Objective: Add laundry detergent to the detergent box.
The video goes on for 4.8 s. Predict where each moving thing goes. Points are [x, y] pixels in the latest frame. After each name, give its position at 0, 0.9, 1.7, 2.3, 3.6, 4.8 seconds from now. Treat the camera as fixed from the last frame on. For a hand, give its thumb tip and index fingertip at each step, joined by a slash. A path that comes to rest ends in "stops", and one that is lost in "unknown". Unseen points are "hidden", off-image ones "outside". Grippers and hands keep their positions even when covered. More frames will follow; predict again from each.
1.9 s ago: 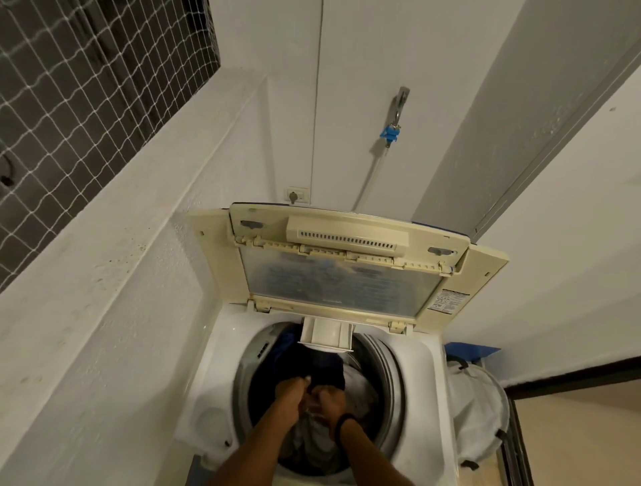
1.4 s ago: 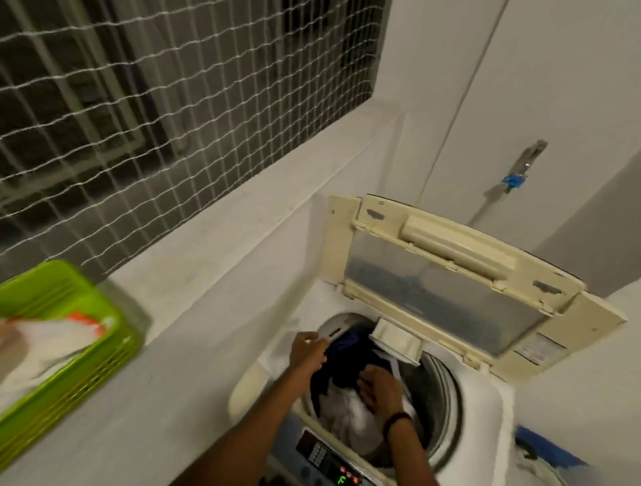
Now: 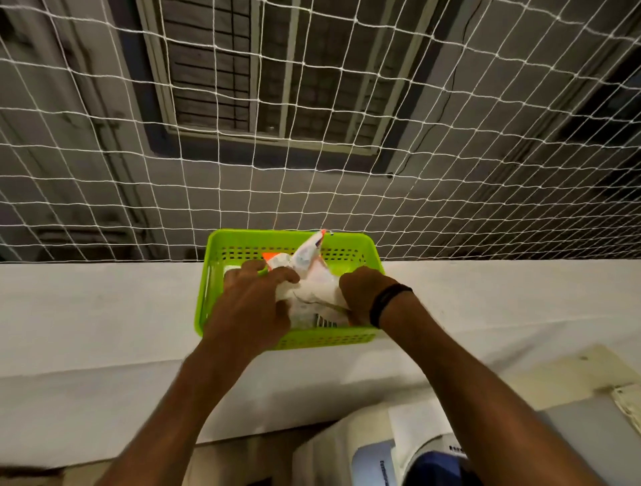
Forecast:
small metal spoon: hidden [324, 298] [337, 288] [353, 298] [560, 469] outside
left hand: [286, 310]/[296, 280] [292, 311]/[304, 265] [295, 312]/[309, 273] [299, 293]/[314, 269] [528, 368]/[545, 393] outside
right hand: [347, 297]/[348, 288] [344, 297]/[337, 304] [373, 285]/[363, 290] [401, 307]/[382, 303] outside outside

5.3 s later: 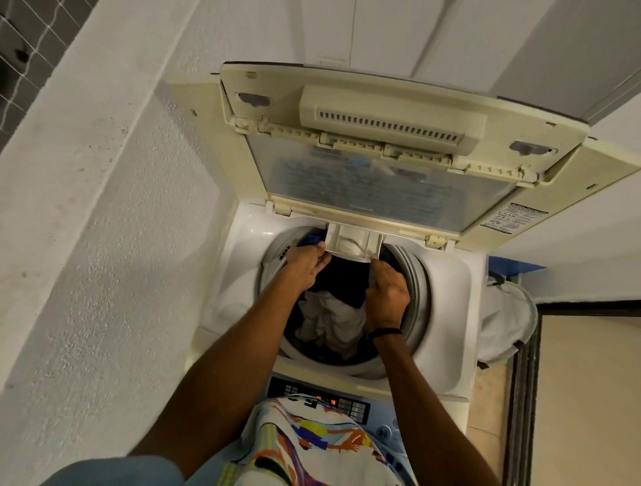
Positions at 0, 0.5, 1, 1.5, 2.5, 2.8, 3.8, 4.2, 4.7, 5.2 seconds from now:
small metal spoon: [361, 248] [355, 255] [151, 291] outside outside outside [11, 371] [296, 277] [371, 255] [358, 260]
left hand: [327, 248]/[321, 245] [314, 239]/[314, 241] [34, 315]/[87, 302] outside outside outside outside [207, 254]/[217, 238] [311, 255]/[318, 255] [323, 257]/[320, 248]
right hand: [379, 282]/[375, 261] [371, 276]/[367, 265] [212, 288]/[193, 293] outside outside outside [97, 342]/[57, 349] [342, 286]/[328, 279] [392, 270]/[387, 261] [380, 285]/[372, 263]

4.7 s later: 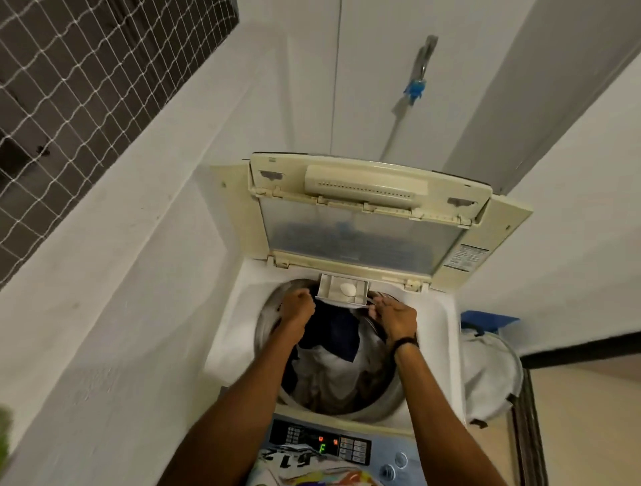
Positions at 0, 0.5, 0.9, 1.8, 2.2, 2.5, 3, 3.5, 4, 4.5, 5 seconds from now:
small metal spoon: [361, 296] [350, 302] [352, 297] [257, 280] outside outside outside outside outside [273, 291] [366, 287]
left hand: [308, 300]/[315, 299] [318, 303]/[315, 296] [317, 302]/[313, 295] [180, 298]/[181, 289] outside outside outside outside outside [196, 299]/[199, 290] [320, 295]/[322, 301]
right hand: [379, 307]/[375, 301] [370, 324]/[362, 304] [369, 323]/[362, 303] [291, 277]/[283, 275] outside outside outside outside outside [310, 293]/[301, 289] [387, 298]/[379, 293]

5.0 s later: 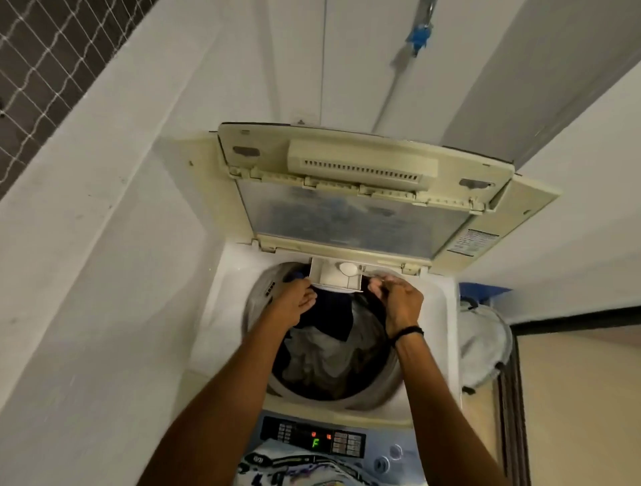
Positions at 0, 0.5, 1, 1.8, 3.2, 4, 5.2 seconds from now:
small metal spoon: [361, 274] [346, 274] [345, 277] [6, 329] outside outside [342, 266]
left hand: [310, 281]/[312, 287] [311, 283]/[312, 285] [308, 284]/[312, 284] outside outside unknown
right hand: [382, 285]/[374, 280] [364, 279]/[357, 277] [362, 282]/[356, 279] [73, 313]/[42, 318] outside outside [379, 277]/[369, 270]

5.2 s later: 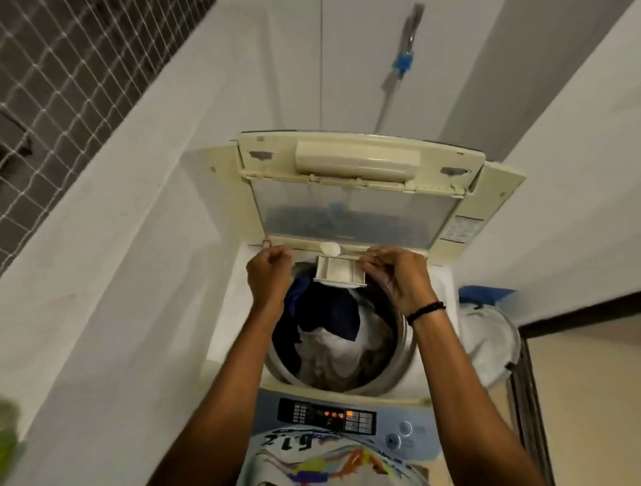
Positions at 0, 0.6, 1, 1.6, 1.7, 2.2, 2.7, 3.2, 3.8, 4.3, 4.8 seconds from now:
small metal spoon: [347, 252] [350, 275] [347, 278] [353, 271] [353, 268] [261, 256] outside outside outside outside outside
left hand: [289, 253]/[293, 252] [321, 282]/[319, 282] [323, 284]/[320, 284] [322, 285]/[320, 281] [319, 282]/[319, 278] [153, 240]/[150, 231] unknown
right hand: [380, 259]/[371, 254] [365, 291]/[358, 277] [365, 295]/[356, 280] [367, 280]/[362, 268] [368, 275]/[361, 271] [289, 252]/[282, 250] outside outside outside outside [90, 319]/[63, 333]

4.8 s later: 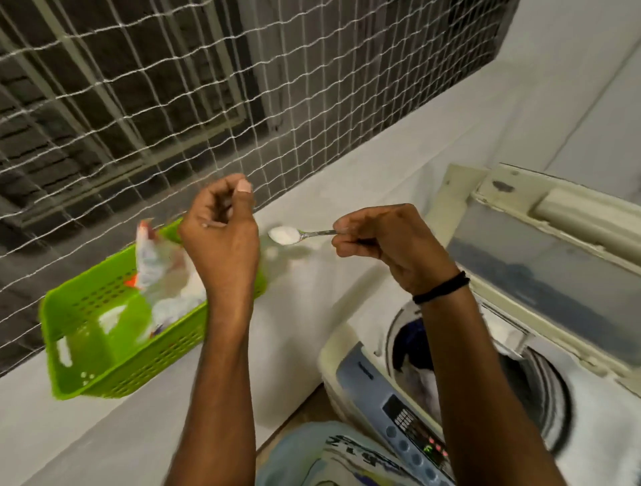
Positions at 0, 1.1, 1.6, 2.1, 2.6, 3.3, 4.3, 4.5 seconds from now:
small metal spoon: [307, 234] [521, 336] [515, 337] [519, 331] [518, 332] [443, 242] [199, 279] [195, 285]
left hand: [252, 184]/[253, 183] [470, 315]/[474, 321] [473, 324]/[475, 327] [473, 324]/[477, 328] [474, 324]/[477, 327] [390, 198]/[392, 190] [151, 266]/[154, 279] [153, 261]/[154, 262]
right hand: [369, 234]/[352, 234] [537, 359]/[530, 347] [529, 355]/[522, 342] [531, 354]/[527, 337] [531, 357]/[529, 341] [478, 257]/[475, 250] [200, 247]/[213, 254] [194, 261]/[203, 271]

